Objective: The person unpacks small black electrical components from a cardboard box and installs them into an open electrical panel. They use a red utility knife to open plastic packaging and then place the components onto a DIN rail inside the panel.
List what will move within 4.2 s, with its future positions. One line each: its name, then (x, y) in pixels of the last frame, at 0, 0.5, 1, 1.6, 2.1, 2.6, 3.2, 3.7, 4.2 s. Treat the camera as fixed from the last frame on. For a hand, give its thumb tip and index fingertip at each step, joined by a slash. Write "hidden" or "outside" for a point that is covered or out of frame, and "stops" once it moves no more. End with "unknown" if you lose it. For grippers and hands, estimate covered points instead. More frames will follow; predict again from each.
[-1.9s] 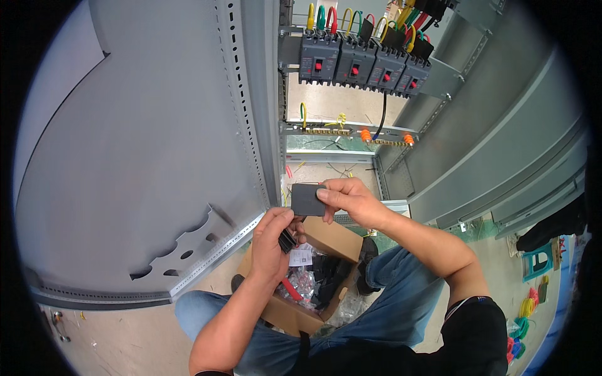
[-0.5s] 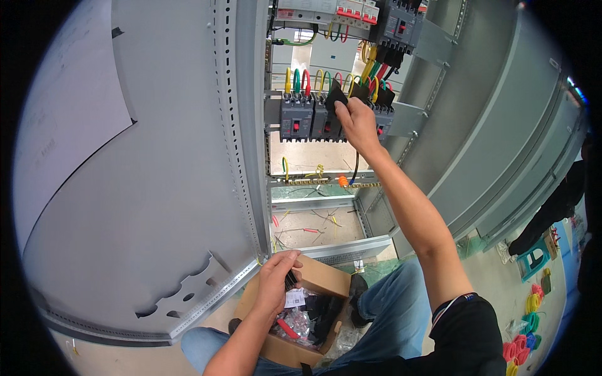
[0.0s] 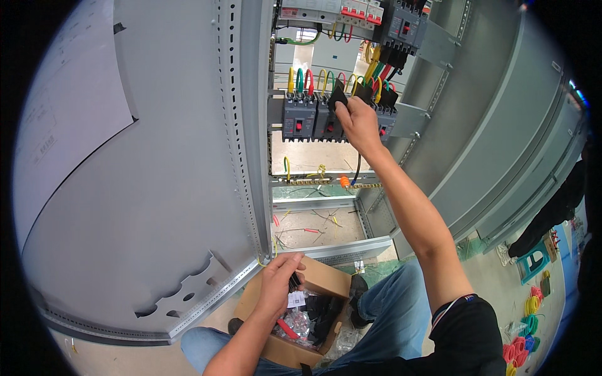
black insulating barrier plate: (338, 96) (339, 96) (337, 94) (327, 94) hidden hidden (335, 89) (333, 90) (328, 89)
stack of black barrier plates: (294, 281) (296, 282) (298, 283) (301, 287) (302, 289) (310, 290) (308, 290) (306, 288) (305, 286)
left hand: (296, 257)/(302, 258) (298, 257)/(304, 258) (300, 258)/(306, 259) (302, 261)/(310, 262) (306, 264)/(312, 267) (315, 266)/(322, 267) (312, 267)/(318, 269) stops
right hand: (338, 104)/(346, 113) (340, 104)/(349, 112) (334, 104)/(342, 110) (327, 77)/(344, 58) (314, 70)/(330, 50) (314, 67)/(326, 54) (332, 102)/(340, 78) (331, 104)/(339, 102) (326, 102)/(334, 100)

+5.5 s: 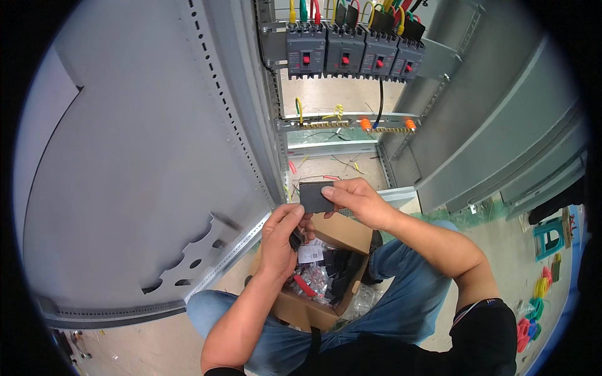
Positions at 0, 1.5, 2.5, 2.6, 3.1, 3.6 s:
black insulating barrier plate: (316, 197) (321, 20) (314, 13) (315, 12) hidden hidden
left hand: (297, 208)/(305, 210) (304, 214)/(308, 217) (304, 213)/(310, 215) (308, 213)/(314, 217) (306, 215)/(312, 219) (309, 217)/(314, 222)
right hand: (325, 190)/(320, 206) (325, 23)/(332, 17) (314, 13)/(319, 7) (312, 13)/(318, 6) outside outside

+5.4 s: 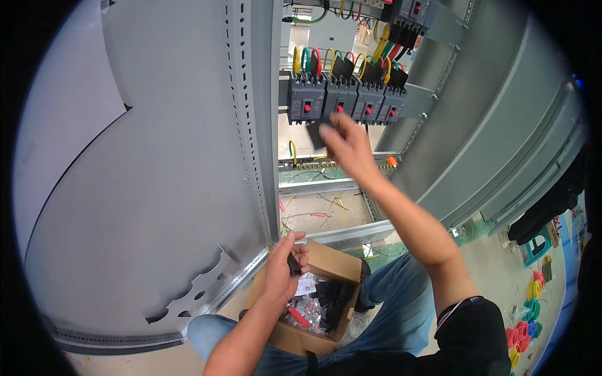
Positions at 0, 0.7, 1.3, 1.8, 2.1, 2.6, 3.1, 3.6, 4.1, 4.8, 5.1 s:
black insulating barrier plate: (319, 133) (315, 78) (307, 66) stops
black insulating barrier plate: hidden hidden hidden hidden hidden hidden hidden (319, 234) (319, 173) (301, 132) (300, 129)
stack of black barrier plates: (294, 265) (298, 270) (304, 273) (308, 275) (306, 275) (297, 266) (297, 267) (297, 266) (294, 257) (294, 264) (294, 264)
left hand: (289, 234)/(302, 236) (297, 238)/(310, 242) (304, 241)/(316, 246) (309, 245)/(321, 248) (311, 244)/(321, 249) (286, 234)/(299, 230) (276, 235)/(304, 233) (298, 240)/(301, 242) (289, 228)/(304, 233) (289, 235)/(304, 241) (291, 236)/(306, 242)
right hand: (321, 131)/(325, 133) (314, 74)/(319, 67) (312, 51)/(322, 36) (310, 55)/(316, 48) (286, 49)/(295, 48) (310, 216)/(298, 183) (311, 272)/(297, 255) (320, 236)/(316, 243) (301, 172)/(296, 175) (291, 133)/(294, 133) (289, 128)/(292, 134)

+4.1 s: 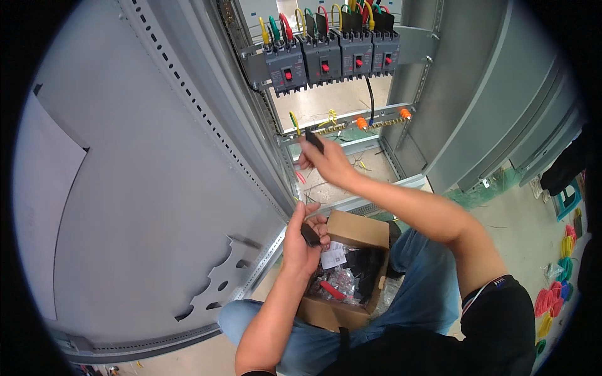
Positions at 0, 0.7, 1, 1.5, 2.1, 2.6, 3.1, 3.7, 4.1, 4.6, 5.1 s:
black insulating barrier plate: (314, 141) (293, 101) (292, 97) stops
black insulating barrier plate: hidden hidden hidden hidden hidden hidden hidden (314, 223) (322, 197) (316, 185) (315, 124)
stack of black barrier plates: (309, 234) (311, 241) (312, 241) (314, 244) (316, 248) (297, 234) (301, 228) (311, 232) (316, 231) (298, 224) (299, 223)
left hand: (299, 204)/(317, 206) (301, 211)/(320, 214) (304, 211)/(322, 215) (308, 214)/(325, 217) (313, 219)/(327, 221) (270, 207)/(299, 206) (274, 200)/(308, 197) (302, 201)/(325, 201) (312, 206)/(316, 207) (311, 210)/(308, 202) (314, 210)/(308, 207)
right hand: (303, 142)/(301, 146) (289, 103)/(293, 102) (286, 98)/(291, 103) (279, 98)/(278, 108) (283, 98)/(287, 105) (281, 143)/(298, 146) (314, 245)/(295, 218) (322, 233)/(310, 217) (317, 190)/(317, 201) (307, 185)/(300, 211) (305, 130)/(305, 141)

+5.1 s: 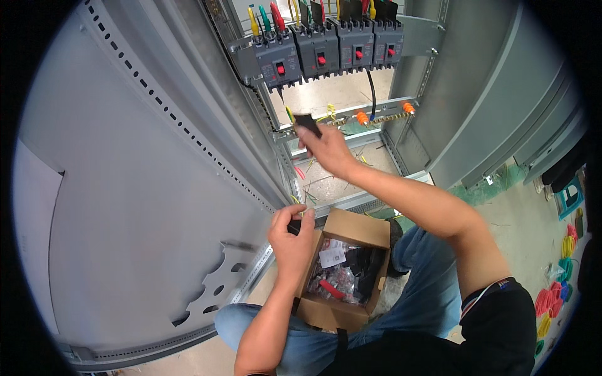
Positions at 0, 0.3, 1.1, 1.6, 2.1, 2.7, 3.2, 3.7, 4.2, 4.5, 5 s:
black insulating barrier plate: (308, 125) (303, 97) (299, 91) (297, 85) (300, 83) (296, 91) stops
black insulating barrier plate: hidden hidden hidden hidden hidden (284, 234) (299, 195) (323, 101) (324, 88) (319, 85) (318, 83)
stack of black barrier plates: (294, 227) (306, 228) (304, 231) (308, 233) (312, 236) (288, 235) (296, 236) (306, 242) stops
left hand: (310, 213)/(304, 210) (322, 216)/(317, 212) (320, 220)/(315, 216) (325, 223)/(320, 220) (331, 225)/(325, 222) (269, 206)/(294, 203) (291, 206)/(300, 207) (305, 211)/(314, 211) (303, 211)/(311, 212) (306, 213)/(314, 214) (309, 214)/(316, 216)
right hand: (300, 128)/(300, 140) (296, 98)/(296, 103) (294, 92)/(296, 97) (288, 87)/(294, 95) (295, 92)/(296, 94) (297, 238)/(292, 221) (299, 201)/(293, 198) (312, 101)/(314, 100) (315, 90)/(317, 90) (312, 87)/(314, 91) (306, 84)/(307, 90)

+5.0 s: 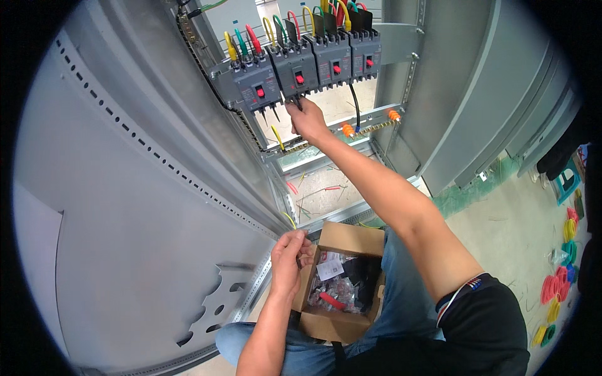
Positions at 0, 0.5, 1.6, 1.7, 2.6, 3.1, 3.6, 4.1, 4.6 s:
black insulating barrier plate: hidden hidden (293, 211) (294, 210) (318, 111) (313, 104) (308, 100) (304, 95) hidden
left hand: (299, 233)/(306, 233) (304, 234)/(312, 235) (291, 228)/(295, 230) (292, 229)/(295, 231) (316, 240)/(302, 215) (320, 243)/(307, 216) (324, 246)/(312, 221) (325, 251)/(315, 223) (293, 247)/(278, 229)
right hand: (287, 102)/(289, 109) (291, 99)/(294, 105) (297, 216)/(301, 216) (297, 218)/(297, 211) (309, 114)/(312, 112) (306, 103)/(308, 102) (302, 99)/(304, 102) (298, 97)/(300, 101) (308, 181)/(312, 181)

